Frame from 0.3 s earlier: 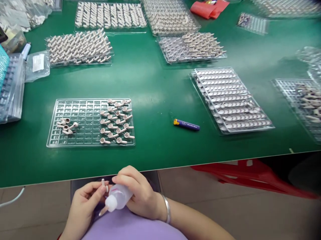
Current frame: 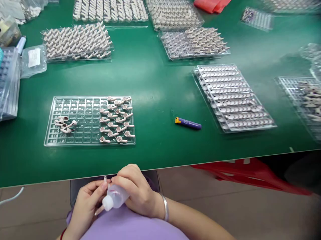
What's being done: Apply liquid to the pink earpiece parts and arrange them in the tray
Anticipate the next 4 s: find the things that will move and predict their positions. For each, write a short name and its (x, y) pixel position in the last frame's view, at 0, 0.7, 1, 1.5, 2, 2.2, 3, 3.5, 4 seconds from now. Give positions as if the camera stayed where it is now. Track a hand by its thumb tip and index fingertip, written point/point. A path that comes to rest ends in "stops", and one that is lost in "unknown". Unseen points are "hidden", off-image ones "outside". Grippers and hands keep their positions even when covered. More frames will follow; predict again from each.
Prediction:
translucent needle-tip squeeze bottle: (115, 197) (117, 197) (117, 197) (116, 194) (143, 169) (150, 156) stops
pink earpiece shell: (106, 183) (107, 181) (108, 181) (107, 179) (102, 178) (99, 150) (95, 98) (104, 102) (104, 102)
left hand: (107, 183)/(110, 185) (108, 182)/(112, 183) (109, 182)/(112, 183) (109, 182)/(112, 183) (99, 182)/(103, 175) (96, 152)/(100, 148) (90, 98)/(91, 100) (70, 115)/(55, 124) (63, 117)/(56, 120)
right hand: (118, 185)/(111, 183) (119, 186)/(112, 183) (119, 186)/(112, 183) (118, 184)/(112, 181) (129, 170)/(136, 163) (134, 158)/(142, 152) (137, 155)/(144, 150) stops

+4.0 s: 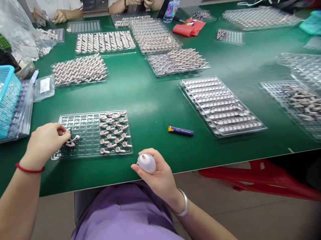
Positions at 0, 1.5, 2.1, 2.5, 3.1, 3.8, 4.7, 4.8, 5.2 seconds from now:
translucent needle-tip squeeze bottle: (147, 163) (127, 182) (134, 180) (117, 207) (118, 205) (117, 203) (144, 170) (144, 168) (146, 168)
pink earpiece shell: hidden (100, 169) (98, 182) (107, 193) (109, 191) (109, 189) (108, 187) (106, 177) (97, 143)
left hand: (70, 132)/(64, 135) (94, 176)/(102, 169) (95, 189)/(98, 180) (108, 196)/(110, 199) (109, 193)/(114, 195) (111, 189)/(112, 191) (104, 193)/(109, 186) (100, 183)/(106, 176) (91, 144)/(94, 146)
right hand: (135, 164)/(140, 159) (125, 188)/(122, 170) (127, 188)/(126, 166) (118, 196)/(112, 192) (119, 192)/(115, 192) (120, 190)/(114, 190) (132, 172)/(137, 165) (132, 170)/(137, 164) (134, 169)/(139, 163)

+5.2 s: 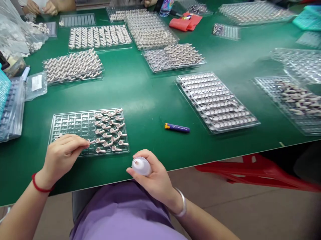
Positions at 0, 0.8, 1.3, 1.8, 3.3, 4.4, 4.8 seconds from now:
translucent needle-tip squeeze bottle: (142, 167) (141, 167) (138, 165) (123, 181) (120, 198) (112, 202) (111, 202)
pink earpiece shell: (72, 138) (71, 138) (80, 157) (91, 174) (101, 198) (104, 189) (105, 189)
left hand: (86, 144)/(89, 146) (69, 139)/(65, 138) (81, 162)/(80, 154) (91, 178)/(92, 174) (101, 199)/(104, 195) (109, 194)/(109, 192) (108, 193)/(109, 190)
right hand: (130, 168)/(135, 162) (129, 168)/(134, 163) (130, 170)/(133, 160) (121, 190)/(119, 171) (117, 197)/(114, 180) (116, 194)/(109, 189) (116, 193)/(108, 190)

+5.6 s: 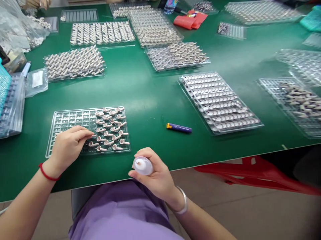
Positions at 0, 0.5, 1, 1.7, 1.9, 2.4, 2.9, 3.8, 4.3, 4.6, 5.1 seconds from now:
translucent needle-tip squeeze bottle: (143, 166) (144, 165) (143, 165) (143, 164) (141, 163) (123, 182) (122, 182) (122, 199) (115, 204) stops
pink earpiece shell: (67, 143) (67, 143) (68, 142) (70, 141) (72, 143) (94, 170) (94, 170) (103, 193) (105, 190) stops
left hand: (90, 135)/(93, 137) (57, 133)/(56, 135) (70, 141)/(61, 153) (70, 143)/(66, 146) (72, 146)/(71, 147) (89, 177)/(95, 170) (89, 177)/(94, 171) (103, 195)/(105, 190) (107, 191)/(110, 193) stops
right hand: (130, 172)/(137, 162) (131, 171)/(136, 160) (130, 170)/(135, 161) (131, 170)/(136, 160) (131, 170)/(134, 158) (121, 189)/(118, 171) (121, 189)/(116, 171) (118, 193)/(115, 180) (116, 193)/(111, 189) stops

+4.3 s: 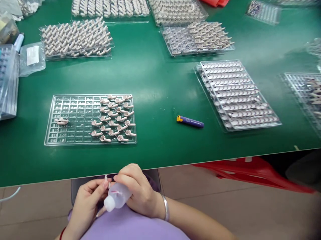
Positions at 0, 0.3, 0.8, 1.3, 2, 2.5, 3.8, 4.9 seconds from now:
translucent needle-tip squeeze bottle: (118, 196) (118, 196) (117, 195) (116, 195) (151, 162) (153, 162) (150, 160) (147, 159)
pink earpiece shell: (107, 181) (107, 180) (107, 179) (108, 178) (95, 111) stops
pink earpiece shell: (61, 121) (61, 121) (61, 121) (61, 121) hidden hidden (56, 118) (92, 145)
left hand: (108, 182)/(111, 183) (109, 181)/(112, 182) (109, 180)/(113, 181) (109, 180)/(113, 180) (91, 111)/(94, 112) (73, 108)/(70, 107) (67, 117)/(63, 118) (90, 145)/(93, 141)
right hand: (118, 184)/(113, 180) (120, 183)/(113, 180) (118, 183)/(113, 180) (119, 183)/(112, 181) (134, 164)/(142, 156) (135, 164)/(143, 156) (134, 161)/(142, 155) (137, 167)/(142, 151)

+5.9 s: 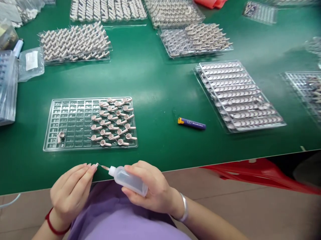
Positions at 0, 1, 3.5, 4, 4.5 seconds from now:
translucent needle-tip squeeze bottle: (129, 180) (124, 201) hidden hidden hidden
pink earpiece shell: (96, 165) (104, 190) (93, 106) (93, 110) (93, 110)
pink earpiece shell: (61, 136) (61, 136) (61, 136) (61, 136) (52, 139)
left hand: (89, 173)/(97, 169) (104, 194)/(105, 189) (94, 107)/(93, 110) (50, 114)/(48, 115) (63, 139)/(58, 141)
right hand: (126, 188)/(123, 169) (120, 195)/(118, 181) unknown

